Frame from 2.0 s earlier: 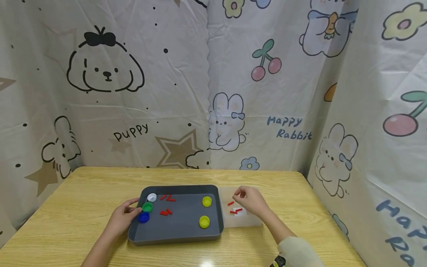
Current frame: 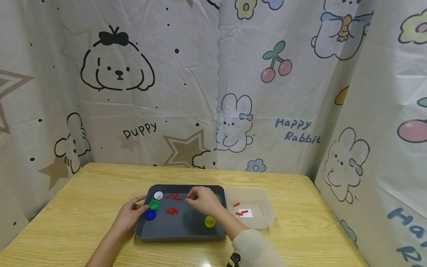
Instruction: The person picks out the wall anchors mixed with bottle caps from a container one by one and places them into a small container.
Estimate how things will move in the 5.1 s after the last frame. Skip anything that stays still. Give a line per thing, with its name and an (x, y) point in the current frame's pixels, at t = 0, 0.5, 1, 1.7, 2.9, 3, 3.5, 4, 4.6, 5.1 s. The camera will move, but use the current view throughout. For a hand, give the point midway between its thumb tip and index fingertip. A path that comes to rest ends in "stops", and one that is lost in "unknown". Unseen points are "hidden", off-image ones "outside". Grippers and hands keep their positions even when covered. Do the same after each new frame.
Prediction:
red wall anchor: (175, 210) (175, 210) (174, 210) (174, 211) (178, 206) (179, 205) (183, 205) (190, 205) (200, 202) (213, 198)
right hand: (187, 199) (180, 205) (177, 207) (177, 207) (181, 205) (182, 204) (185, 204) (191, 204) (202, 201) (216, 198)

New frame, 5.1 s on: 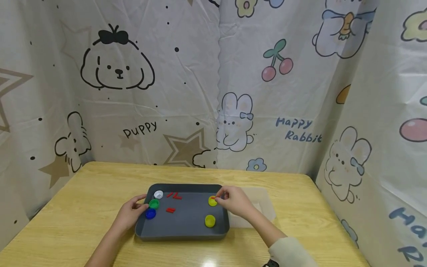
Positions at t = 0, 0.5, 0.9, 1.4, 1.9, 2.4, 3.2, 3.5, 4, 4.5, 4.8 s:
red wall anchor: (213, 197) (227, 197) (236, 198) (244, 198) (246, 198) (244, 198) (243, 199) hidden hidden hidden hidden
right hand: (216, 197) (228, 196) (237, 198) (244, 199) (247, 199) (245, 198) (243, 199) (244, 197) (237, 193) (223, 191) (211, 192)

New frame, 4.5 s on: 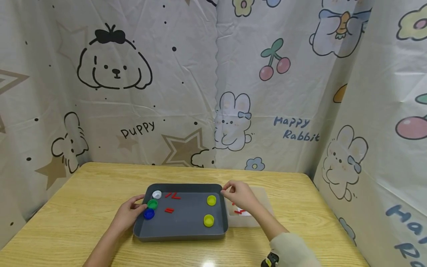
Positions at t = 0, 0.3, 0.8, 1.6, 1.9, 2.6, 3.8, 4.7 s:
red wall anchor: (169, 211) (169, 211) (169, 211) (169, 211) (169, 211) (168, 211) (170, 212) (182, 206)
right hand: (222, 190) (209, 192) (190, 197) (174, 207) (174, 208) (169, 209) (173, 210) (185, 205)

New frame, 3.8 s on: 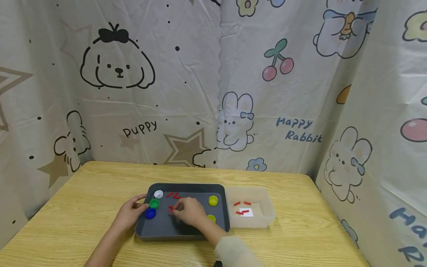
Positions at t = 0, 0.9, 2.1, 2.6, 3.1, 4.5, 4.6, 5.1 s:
red wall anchor: (171, 211) (184, 206) (204, 198) (213, 196) (222, 195) (237, 197) stops
right hand: (175, 210) (187, 205) (206, 198) (214, 196) (222, 195) (238, 198) stops

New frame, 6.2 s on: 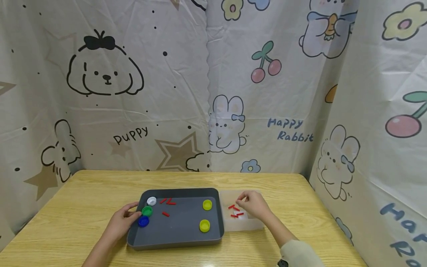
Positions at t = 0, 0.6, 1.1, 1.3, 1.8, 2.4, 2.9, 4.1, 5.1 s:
right hand: (236, 200) (228, 197) (215, 195) (210, 194) (197, 196) (182, 202) (172, 206) (167, 212) (173, 212)

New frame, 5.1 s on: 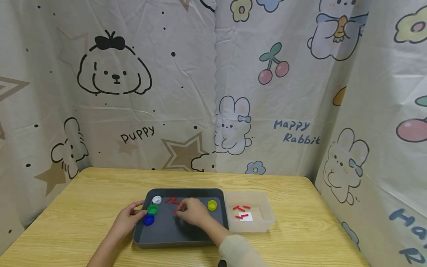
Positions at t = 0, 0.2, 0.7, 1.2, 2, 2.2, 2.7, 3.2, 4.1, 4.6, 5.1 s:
red wall anchor: (176, 213) (177, 213) (182, 213) (190, 212) (208, 205) (213, 204) (226, 200) (241, 198) (255, 198) (254, 199) (253, 210)
right hand: (178, 211) (179, 212) (182, 213) (191, 210) (209, 205) (214, 204) (227, 200) (241, 199) (254, 199) stops

